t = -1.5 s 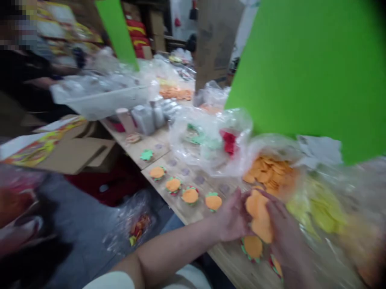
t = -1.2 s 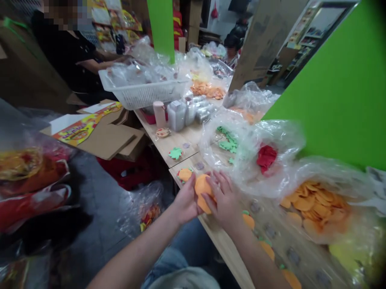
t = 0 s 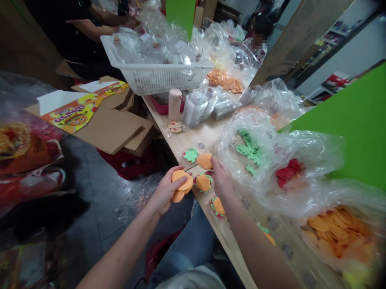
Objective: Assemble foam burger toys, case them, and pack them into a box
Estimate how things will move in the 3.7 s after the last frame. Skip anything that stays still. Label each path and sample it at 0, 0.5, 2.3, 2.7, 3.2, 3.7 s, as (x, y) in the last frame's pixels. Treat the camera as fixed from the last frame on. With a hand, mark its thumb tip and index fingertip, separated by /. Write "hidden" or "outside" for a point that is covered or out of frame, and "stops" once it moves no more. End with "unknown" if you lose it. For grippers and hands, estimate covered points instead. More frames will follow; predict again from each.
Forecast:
stack of orange foam bun slices: (182, 184) (176, 178) hidden hidden hidden hidden
orange foam bun slice: (205, 161) (190, 154) hidden hidden hidden hidden
left hand: (187, 177)/(184, 168) (184, 176)/(182, 155) unknown
right hand: (212, 157)/(206, 160) (194, 152)/(194, 149) unknown

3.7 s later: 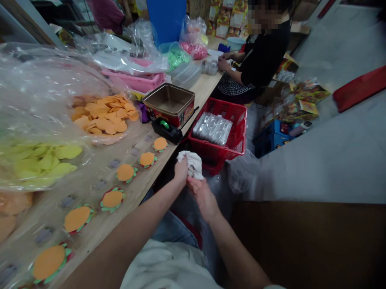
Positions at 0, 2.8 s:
left hand: (193, 157)/(193, 156) (98, 186)/(116, 182)

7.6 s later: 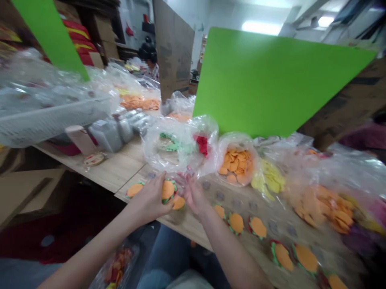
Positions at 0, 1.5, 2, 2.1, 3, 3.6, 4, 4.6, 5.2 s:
foam burger in clear plastic case: (168, 190) (245, 234) (245, 234) (244, 234) (242, 247) (241, 249) outside outside outside
left hand: (174, 198)/(168, 172) (246, 239)/(238, 215) (234, 221)/(237, 217) (233, 219)/(238, 220) (237, 224)/(240, 227) (242, 252)/(229, 234) (226, 271)/(223, 269) outside/(227, 286) outside
right hand: (190, 171)/(187, 168) (265, 232)/(260, 221) (266, 243)/(270, 221) (257, 255)/(258, 229) (250, 221)/(255, 237) (251, 228)/(251, 243) (235, 258)/(237, 281) (233, 282)/outside outside

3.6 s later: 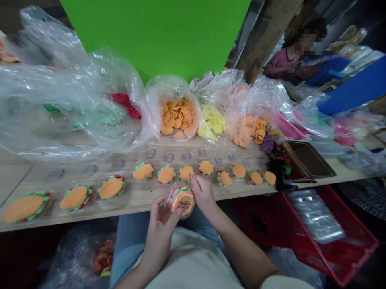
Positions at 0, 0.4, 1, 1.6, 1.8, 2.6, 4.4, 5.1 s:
foam burger in clear plastic case: (182, 201) (182, 237) (184, 251) (187, 258) (187, 254) (180, 257) (234, 176) (235, 179)
left hand: (179, 206)/(169, 195) (173, 225)/(174, 222) (178, 240)/(179, 232) (187, 241)/(186, 244) (185, 235)/(185, 237) (175, 243)/(181, 243) (252, 181)/(239, 168) (256, 185)/(243, 172)
right hand: (191, 178)/(193, 190) (183, 207)/(188, 221) (184, 225)/(190, 236) (185, 242)/(193, 248) (194, 235)/(200, 245) (192, 243)/(194, 249) unknown

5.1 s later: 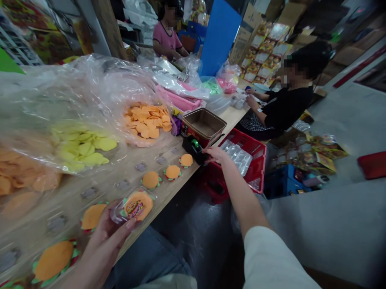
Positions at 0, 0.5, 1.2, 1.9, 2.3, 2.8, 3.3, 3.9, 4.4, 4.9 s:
foam burger in clear plastic case: (137, 206) (134, 206) (96, 223) (40, 261) hidden hidden hidden hidden hidden hidden
left hand: (136, 217)/(127, 202) (130, 217)/(123, 202) (37, 280)/(37, 252) outside unknown
right hand: (202, 150)/(204, 151) (204, 162)/(203, 164) (77, 265)/(100, 213) outside outside unknown

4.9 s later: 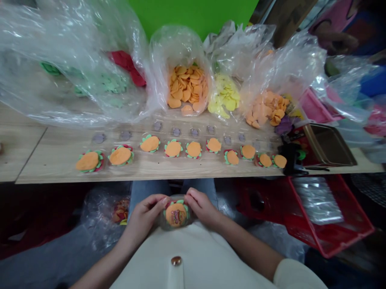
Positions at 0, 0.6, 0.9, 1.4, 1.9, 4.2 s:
foam burger in clear plastic case: (176, 214) (179, 197) (181, 192) (188, 169) (185, 170) (252, 155)
left hand: (169, 200)/(171, 202) (182, 199)/(179, 181) (184, 197)/(179, 175) (192, 170)/(183, 156) (191, 172)/(178, 157) (272, 161)/(259, 147)
right hand: (185, 196)/(189, 204) (187, 183)/(190, 193) (198, 184)/(197, 192) (202, 171)/(199, 177) (202, 177)/(199, 178) (313, 165)/(313, 166)

